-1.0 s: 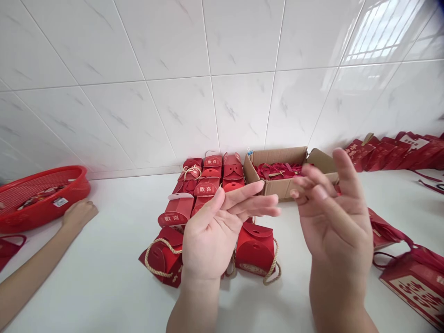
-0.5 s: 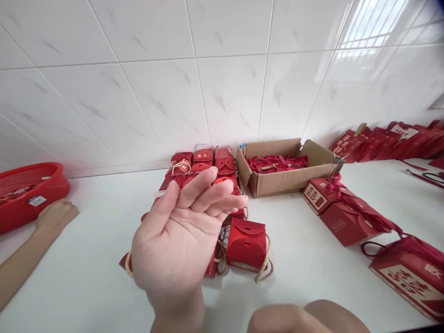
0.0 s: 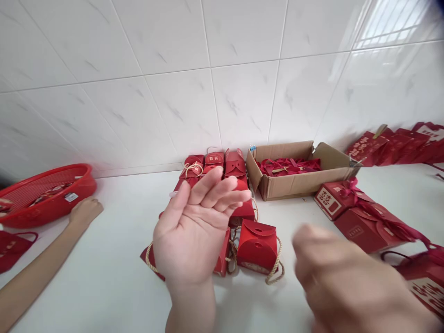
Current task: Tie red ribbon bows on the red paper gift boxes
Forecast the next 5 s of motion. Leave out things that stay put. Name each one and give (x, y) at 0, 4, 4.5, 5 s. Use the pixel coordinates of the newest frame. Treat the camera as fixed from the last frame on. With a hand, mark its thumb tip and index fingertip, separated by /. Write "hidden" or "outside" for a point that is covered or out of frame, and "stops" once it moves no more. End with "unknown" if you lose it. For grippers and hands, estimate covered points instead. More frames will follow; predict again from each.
red paper gift box with rope handles: (257, 247) (289, 320) (287, 310) (303, 311)
left hand: (187, 185)/(213, 176) outside/(272, 268) (296, 321)/(267, 268) (302, 323)/(291, 275)

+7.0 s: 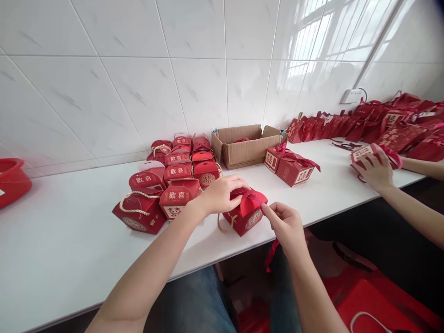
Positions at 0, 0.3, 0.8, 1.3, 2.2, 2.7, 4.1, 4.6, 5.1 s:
red satin ribbon: (266, 210) (263, 208) (266, 210) (265, 208) (267, 175) (248, 190) (245, 191) (240, 191) (239, 193)
left hand: (242, 196)/(251, 193) (245, 193)/(251, 194) (248, 192)/(254, 197) (250, 184)/(248, 187) (244, 196)/(242, 186) (225, 180)/(221, 181) (220, 178)/(220, 176) (187, 141)/(183, 137) (163, 120)/(164, 110)
right hand: (261, 203)/(268, 220) (259, 204)/(269, 219) (262, 205)/(274, 222) (263, 203)/(266, 217) (310, 95)/(290, 111) (238, 175)/(241, 172) (249, 190)/(250, 193) (273, 233)/(263, 227) (296, 190)/(286, 190)

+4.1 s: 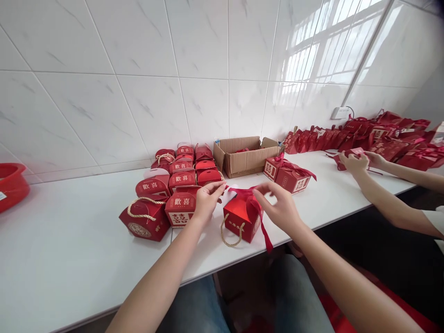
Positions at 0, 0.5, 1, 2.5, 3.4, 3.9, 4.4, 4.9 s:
red satin ribbon: (250, 197) (246, 196) (247, 197) (252, 172) stops
left hand: (226, 185)/(226, 183) (201, 151)/(197, 147) (184, 133)/(186, 125) (245, 129)/(234, 110) (249, 131)/(245, 132) (253, 126)/(244, 129) (245, 124)/(234, 127) (247, 120)/(237, 123)
right hand: (254, 195)/(255, 198) (276, 237)/(266, 232) (297, 195)/(288, 196) (247, 140)/(241, 145) (257, 132)/(253, 136) (259, 130)/(258, 133) (267, 131)/(266, 135) (270, 127)/(269, 129)

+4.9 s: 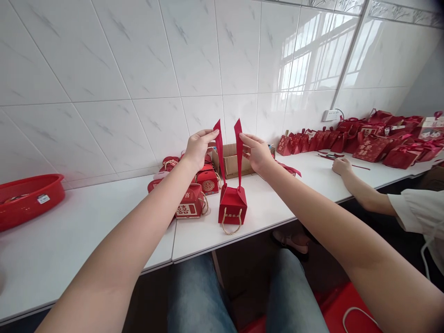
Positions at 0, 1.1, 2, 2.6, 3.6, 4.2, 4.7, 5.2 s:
red satin ribbon: (232, 169) (232, 168) (231, 170) (228, 175) (231, 196) (234, 197) (235, 197) (240, 197)
left hand: (222, 131)/(217, 134) (235, 146)/(234, 152) (230, 167)/(231, 163) (192, 171)/(193, 168) (186, 201)/(191, 194) (229, 200)/(224, 199) (229, 199)/(223, 205) (229, 199)/(222, 206)
right hand: (240, 135)/(241, 136) (232, 141)/(234, 146) (234, 159)/(234, 167) (262, 164)/(264, 166) (279, 193)/(278, 192) (239, 196)/(246, 197) (239, 194)/(249, 197) (250, 193)/(252, 202)

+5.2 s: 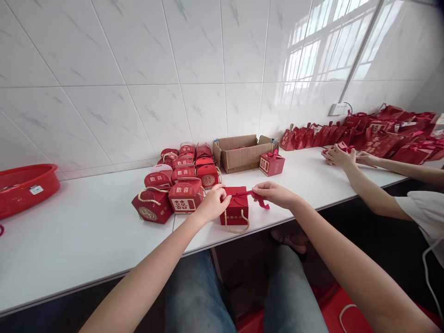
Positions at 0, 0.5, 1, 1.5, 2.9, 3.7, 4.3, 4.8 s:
left hand: (230, 195)/(222, 203) (242, 182)/(238, 183) (231, 180)/(230, 182) (228, 190)/(221, 198) (233, 188)/(232, 188) (235, 192)/(232, 188) (231, 191)/(231, 192) (234, 190)/(234, 189)
right hand: (253, 190)/(254, 199) (243, 188)/(238, 183) (236, 188)/(237, 191) (236, 189)/(236, 194) (235, 190)/(233, 195) (237, 189)/(233, 190) (236, 192)/(233, 193) (238, 191)/(234, 194)

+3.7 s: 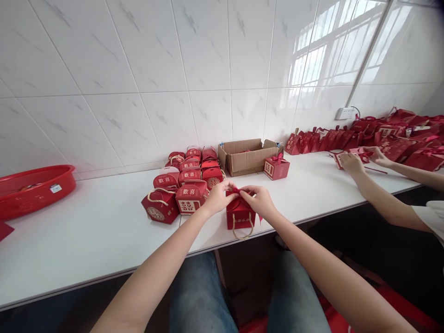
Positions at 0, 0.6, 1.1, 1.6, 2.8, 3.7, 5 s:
left hand: (239, 195)/(237, 191) (236, 194)/(236, 194) (239, 193)/(239, 192) (241, 196)/(239, 197) (236, 197)/(240, 196) (230, 198)/(234, 196) (231, 203)/(235, 198)
right hand: (242, 192)/(237, 193) (240, 195)/(238, 196) (242, 194)/(238, 197) (243, 195)/(239, 198) (241, 194)/(240, 193) (250, 198)/(243, 195) (247, 199)/(248, 192)

